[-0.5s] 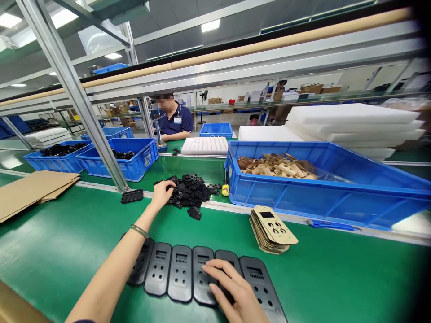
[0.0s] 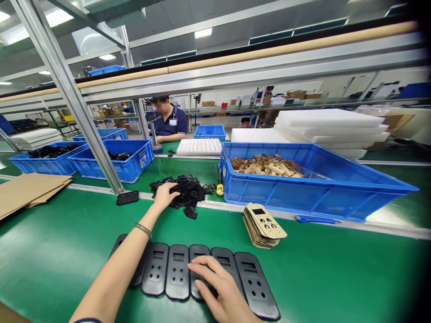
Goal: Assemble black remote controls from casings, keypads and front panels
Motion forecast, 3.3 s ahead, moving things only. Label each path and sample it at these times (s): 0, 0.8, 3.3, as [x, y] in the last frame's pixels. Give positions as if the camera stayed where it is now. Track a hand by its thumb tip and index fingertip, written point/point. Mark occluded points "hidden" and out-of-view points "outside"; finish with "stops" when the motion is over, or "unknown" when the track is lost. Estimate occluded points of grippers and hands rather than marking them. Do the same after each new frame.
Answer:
handful of black keypads: [173, 190] [218, 254] [215, 317]
black rubber keypad: hidden [144, 225] [139, 265]
left hand: [179, 190]/[178, 185] [218, 273]/[226, 254] [144, 257]/[151, 247]
right hand: [200, 281]/[186, 267] [216, 235]/[205, 235] [197, 306]/[199, 317]

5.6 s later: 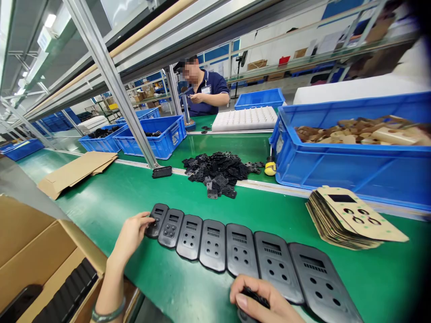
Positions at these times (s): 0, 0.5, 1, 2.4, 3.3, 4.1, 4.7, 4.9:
handful of black keypads: hidden [253, 306] [253, 308] [254, 312] stops
black rubber keypad: hidden [215, 188] [207, 240] [193, 241] [190, 238] stops
black rubber keypad: hidden hidden hidden hidden hidden [217, 186] [212, 239] [212, 246]
left hand: [146, 219]/[155, 217] [211, 193]/[215, 187] [192, 238]/[201, 245] [190, 241]/[199, 237] [188, 244]/[197, 239] [215, 185]/[216, 183] [208, 236]/[206, 236] [205, 243]/[203, 239]

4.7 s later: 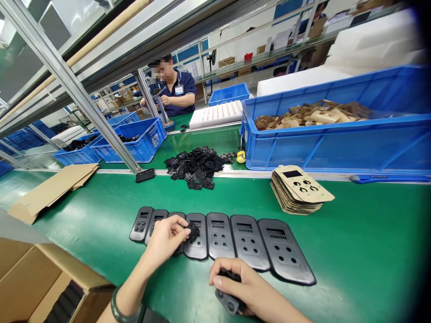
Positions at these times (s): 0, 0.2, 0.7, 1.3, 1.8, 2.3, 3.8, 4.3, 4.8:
handful of black keypads: [228, 290] [228, 289] [229, 289] [229, 289] [228, 302] stops
black rubber keypad: hidden hidden hidden [191, 183] [204, 215] [218, 248] [218, 239] stops
black rubber keypad: hidden hidden hidden hidden [203, 192] [203, 192] [207, 189] [245, 228] [250, 246]
left hand: [189, 230]/[188, 230] [187, 237]/[186, 234] [196, 225]/[195, 222] [192, 179]/[190, 180] [205, 211]/[203, 207] [212, 250]/[218, 235] [203, 189]/[207, 186] [244, 225]/[241, 219] [253, 253]/[256, 244]
right hand: [209, 279]/[214, 285] [210, 281]/[213, 286] [211, 280]/[212, 284] [214, 281]/[213, 283] [217, 319]/[213, 321] outside outside stops

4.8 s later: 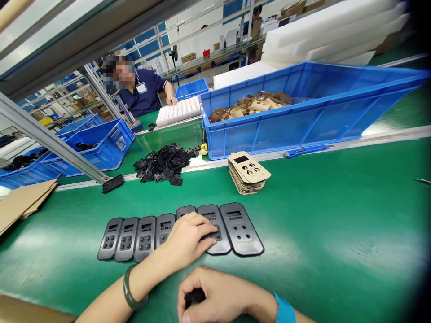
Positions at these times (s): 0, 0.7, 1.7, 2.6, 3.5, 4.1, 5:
black remote casing: [110, 239] [110, 239] [110, 239] hidden [110, 233] [97, 239] [97, 239]
black remote casing: [241, 229] [241, 229] [241, 229] [241, 229] [230, 224] [221, 221] [216, 225]
handful of black keypads: [195, 298] [194, 298] [193, 298] [198, 262] hidden hidden hidden
black rubber keypad: [215, 234] [203, 230] stops
black rubber keypad: hidden [180, 181] [249, 233] [241, 238] [228, 230] [221, 226] [217, 226]
left hand: [216, 241]/[218, 231] [181, 186]/[185, 181] [246, 240]/[248, 232] [137, 225]/[136, 212] [139, 250]/[121, 227] [172, 244]/[178, 233] [204, 252]/[194, 201]
right hand: outside outside outside [180, 248]/[179, 251] [218, 251]/[216, 212] [226, 237]/[224, 222] [226, 241]/[215, 218]

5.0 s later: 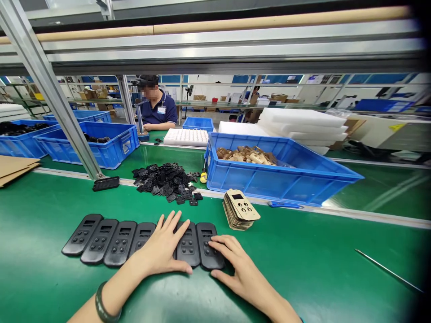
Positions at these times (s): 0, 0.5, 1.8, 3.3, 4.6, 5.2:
black remote casing: [209, 245] [209, 245] [209, 245] [209, 245] [215, 262] [216, 262]
black rubber keypad: [209, 250] [209, 250] [209, 250] [209, 250] [215, 268] [219, 268]
black front panel: hidden [242, 205] [218, 236] [286, 226] [255, 251] [218, 262]
tan backing paper: hidden hidden hidden [200, 208] [197, 199] [197, 199]
left hand: [192, 277]/[190, 222] [194, 281]/[192, 226] [204, 230]/[197, 231] [203, 219]/[200, 214] [211, 282]/[210, 233] [205, 245]/[209, 230]
right hand: [214, 270]/[206, 244] [211, 272]/[204, 252] [236, 232]/[227, 220] [323, 235]/[291, 211] [245, 236]/[238, 221] [224, 244]/[219, 229]

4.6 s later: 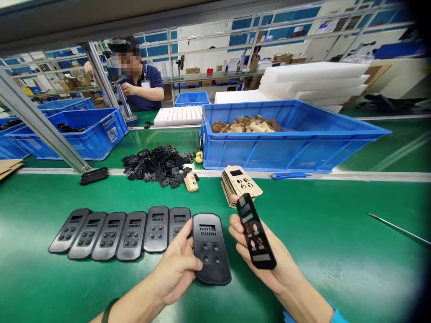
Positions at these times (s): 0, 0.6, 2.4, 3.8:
black remote casing: [210, 249] [211, 249] [208, 246] [284, 224]
black rubber keypad: [211, 254] [215, 253] [204, 248] [284, 225]
black front panel: [255, 231] [214, 247] [203, 240] [282, 219]
left hand: [205, 271]/[204, 217] [198, 231]/[203, 214] [205, 249]/[191, 219] outside/[255, 263]
right hand: [242, 218]/[234, 201] [219, 229]/[215, 211] [208, 242]/[212, 211] [272, 199]/[275, 198]

